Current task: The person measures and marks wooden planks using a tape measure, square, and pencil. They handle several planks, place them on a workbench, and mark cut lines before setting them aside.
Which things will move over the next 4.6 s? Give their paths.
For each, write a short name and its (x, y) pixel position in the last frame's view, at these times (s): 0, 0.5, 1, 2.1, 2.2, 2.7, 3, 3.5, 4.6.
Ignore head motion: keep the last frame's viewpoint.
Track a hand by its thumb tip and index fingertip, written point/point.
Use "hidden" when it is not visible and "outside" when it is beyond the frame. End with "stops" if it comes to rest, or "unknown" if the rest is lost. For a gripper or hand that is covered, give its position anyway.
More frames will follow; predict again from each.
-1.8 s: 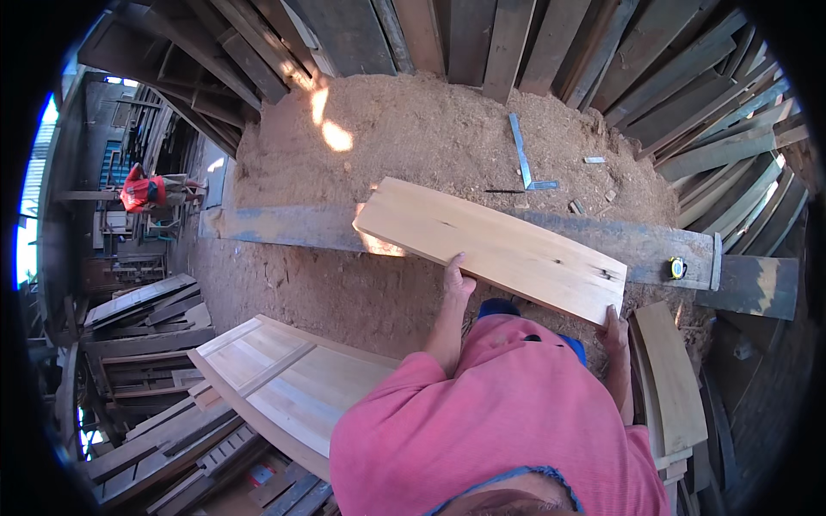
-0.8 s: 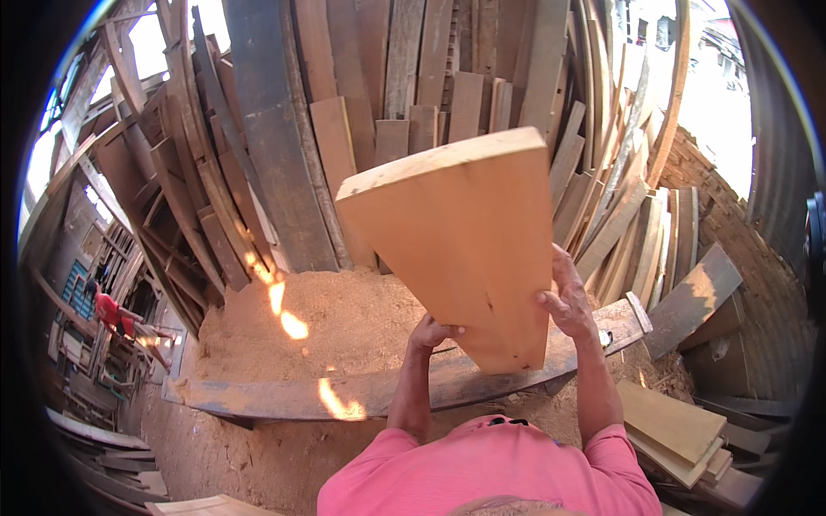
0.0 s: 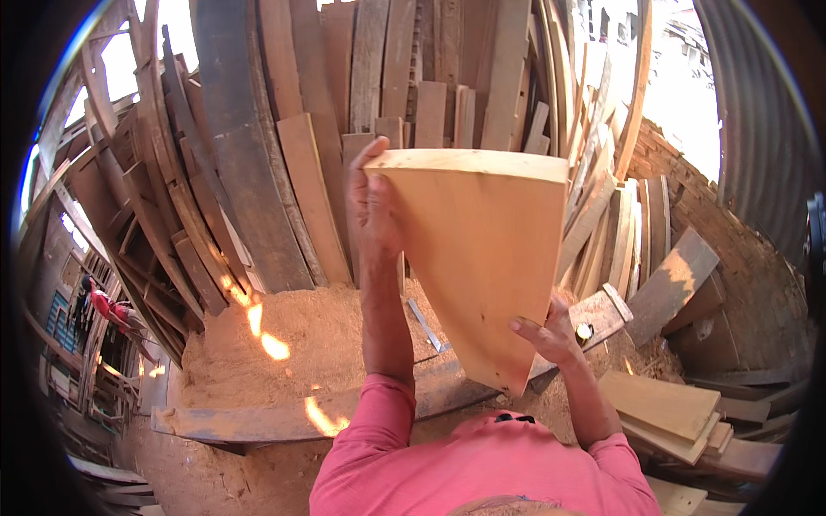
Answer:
wide light wooden plank with dark knots: (480, 264) (387, 293) (357, 338) (365, 408) (366, 409) (399, 433) (393, 428) (330, 397) (344, 300)
metal try square with black handle: (426, 328) (426, 328) (426, 328) (426, 328) (426, 328) (430, 334) (433, 340) (432, 278) (250, 326)
left hand: (374, 173)/(377, 142) (280, 199)/(319, 181) (244, 242)/(277, 245) (207, 393)/(229, 365) (206, 394)/(229, 366) (180, 387)/(204, 364) (181, 386)/(203, 363) (188, 361)/(210, 339) (245, 285)/(262, 281)
right hand: (507, 323)/(512, 297) (450, 371)/(452, 320) (459, 396)/(453, 358) (461, 353)/(462, 353) (464, 352)/(465, 352) (457, 353)/(450, 349) (463, 361)/(457, 356) (442, 284)/(441, 284) (302, 221)/(287, 217)

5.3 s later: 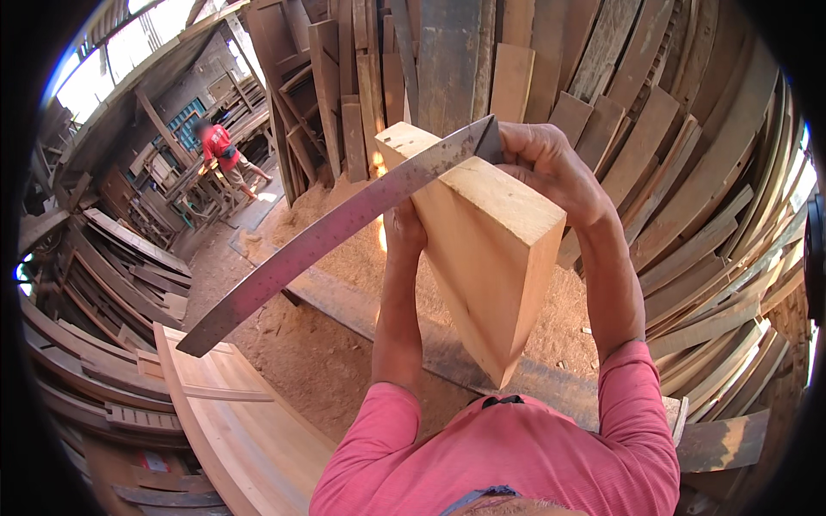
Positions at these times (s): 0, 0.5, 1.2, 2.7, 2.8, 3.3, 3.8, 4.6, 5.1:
wide light wooden plank with dark knots: (475, 258) (480, 255) (505, 255) (500, 249) (501, 252) (498, 254) (505, 251) (494, 248) (499, 254)
metal try square with black handle: (355, 215) (495, 109) (515, 149) (530, 118) (530, 120) (525, 122) (535, 122) (513, 121) (526, 120)
left hand: (382, 189)/(406, 158) (384, 196)/(419, 193) (424, 189)/(433, 188) (449, 184)/(447, 173) (449, 187)/(448, 175) (442, 193)/(441, 179) (437, 197)/(442, 176) (440, 188)/(441, 178) (448, 191)/(444, 172)
right hand: (479, 173)/(465, 162) (604, 193)/(611, 181) (614, 215)/(619, 213) (624, 183)/(620, 172) (625, 185)/(620, 174) (632, 187)/(631, 179) (624, 192)/(622, 182) (616, 175)/(609, 167) (628, 184)/(623, 174)

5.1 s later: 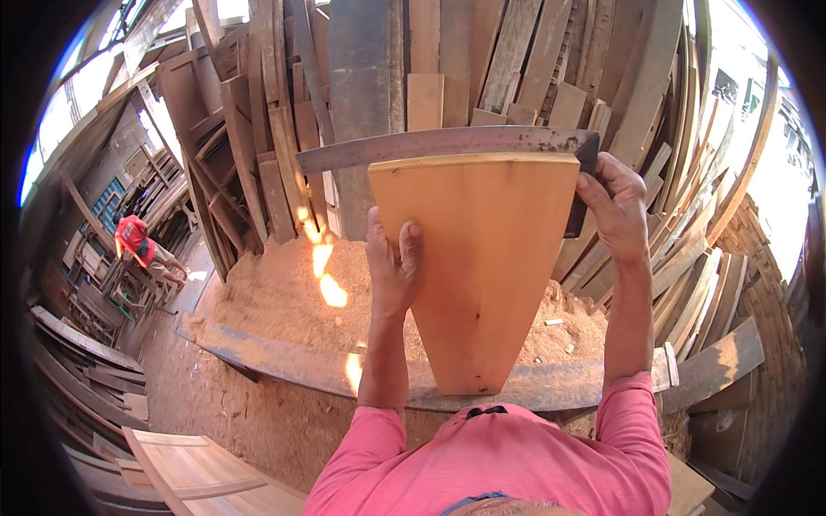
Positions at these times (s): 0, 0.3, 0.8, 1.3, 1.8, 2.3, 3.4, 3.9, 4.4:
wide light wooden plank with dark knots: (478, 267) (468, 267) (463, 278) (443, 289) (473, 279) (471, 291) (475, 279) (508, 267) (473, 249)
metal try square with black handle: (465, 139) (592, 78) (531, 142) (472, 164) (454, 130) (466, 163) (508, 198) (541, 202) (574, 338)
left hand: (417, 219)/(403, 204) (434, 178)/(411, 137) (421, 206)/(425, 184) (373, 202)/(402, 202) (323, 209)/(351, 176) (362, 207)/(361, 202) (416, 207)/(418, 203) (446, 228)/(432, 221) (414, 292)/(404, 264)
right hand: (577, 173)/(569, 166) (654, 169)/(637, 165) (523, 202)/(534, 157) (474, 272)/(528, 211) (528, 240)/(530, 213) (533, 251)/(531, 221) (526, 240)/(554, 206) (619, 216)/(609, 191) (595, 283)/(589, 298)

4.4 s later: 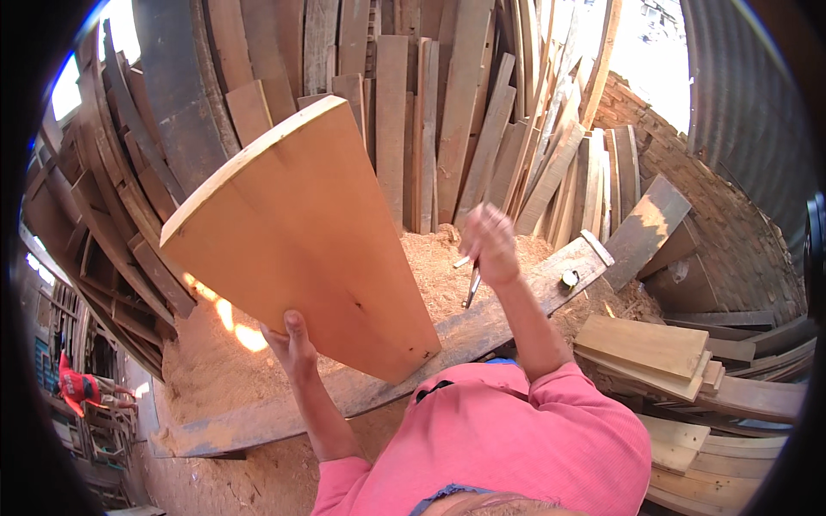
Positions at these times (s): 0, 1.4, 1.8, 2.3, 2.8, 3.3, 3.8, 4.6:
wide light wooden plank with dark knots: (316, 245) (531, 241) (584, 307) (601, 383) (613, 432) (646, 426) stops
metal try square with black handle: (474, 277) (645, 296) (670, 357) (666, 403) (660, 438) (652, 465) (657, 436) (594, 341)
left hand: (290, 313)/(276, 288) (523, 290)/(517, 286) (589, 320)/(584, 313) (631, 373)/(635, 368) (652, 409)/(663, 402) (586, 434)/(588, 430) (597, 429)/(622, 410) (572, 383)/(562, 381)
right hand: (468, 215)/(470, 231) (626, 306)/(618, 288) (641, 360)/(650, 353) (619, 415)/(625, 417) (636, 447)/(640, 450) (633, 458)/(628, 463) (658, 415)/(650, 414) (562, 427)/(558, 436)

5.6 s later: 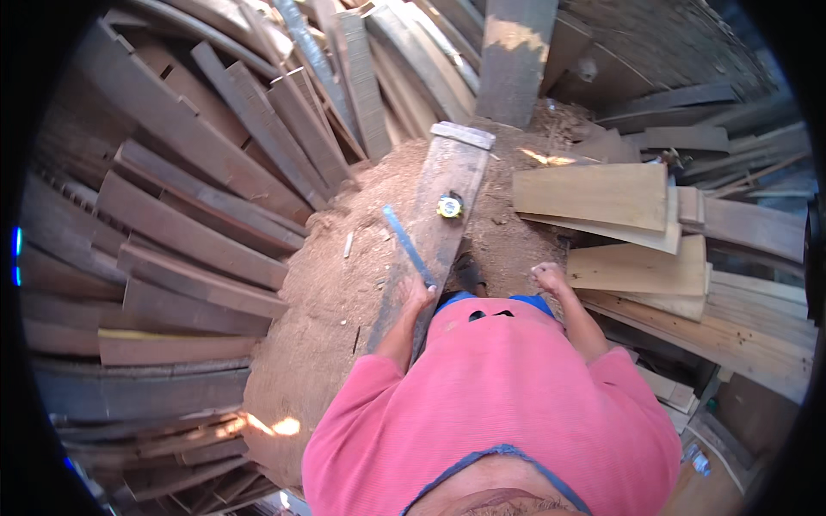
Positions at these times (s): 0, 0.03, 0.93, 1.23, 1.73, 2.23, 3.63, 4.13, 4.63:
yellowish wooden plank: (591, 193) (591, 193) (591, 193) (598, 187) (592, 193) (580, 200) (487, 206) (503, 192) (524, 177)
pale wooden plank: (613, 232) (613, 232) (613, 232) (613, 232) (613, 232) (613, 232) (605, 209) (608, 219) (593, 234)
left hand: (434, 289)/(418, 281) (433, 289)/(418, 281) (487, 263)/(480, 256) (463, 277)/(455, 274) (512, 291)/(505, 292) (528, 257)/(518, 256) (486, 226)/(467, 216) (517, 203)/(502, 191) (559, 185)/(534, 174)
right hand: (527, 270)/(528, 274) (527, 270)/(527, 275) (600, 272)/(597, 276) (655, 198)/(666, 192) (645, 171)/(658, 165) (615, 170)/(625, 167) (653, 200)/(667, 201) (653, 212)/(651, 211) (627, 243)/(629, 238)

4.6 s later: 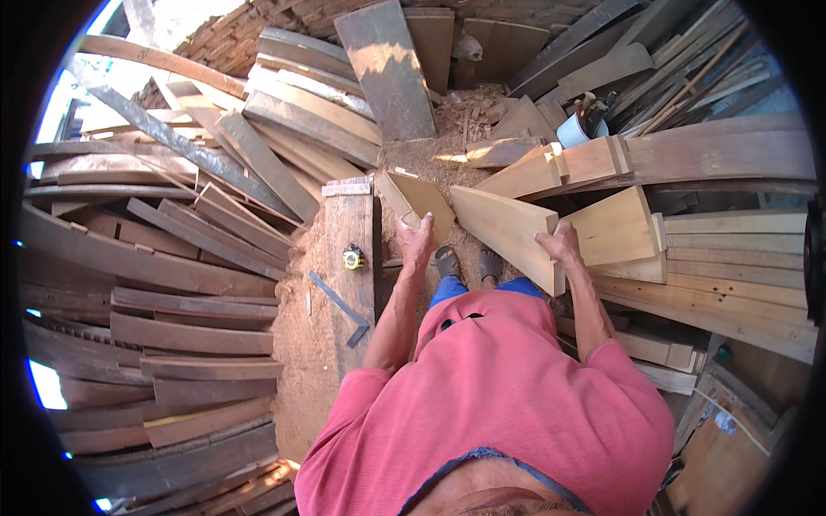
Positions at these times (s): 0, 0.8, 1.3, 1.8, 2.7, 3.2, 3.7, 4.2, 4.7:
yellowish wooden plank: (419, 204) (470, 175) (492, 178) (511, 181) (511, 181) (511, 181) (511, 181) hidden hidden
pale wooden plank: (510, 232) (514, 282) (534, 285) (536, 236) (514, 279) (500, 318) (423, 403) (401, 483) (372, 471)
left hand: (430, 212)/(408, 209) (522, 175)/(472, 164) (555, 182)/(504, 161) (538, 174)/(522, 166) (482, 260)/(483, 244) (423, 324)/(428, 299) (379, 441)/(372, 424) (361, 505)/(365, 497) (365, 471)/(356, 466)
right hand: (536, 237)/(542, 227) (483, 283)/(487, 262) (489, 276)/(499, 261) (538, 243)/(554, 234) (534, 274)/(531, 278) (509, 293)/(505, 306) (433, 374)/(447, 376) (415, 420)/(430, 417) (400, 423)/(416, 419)

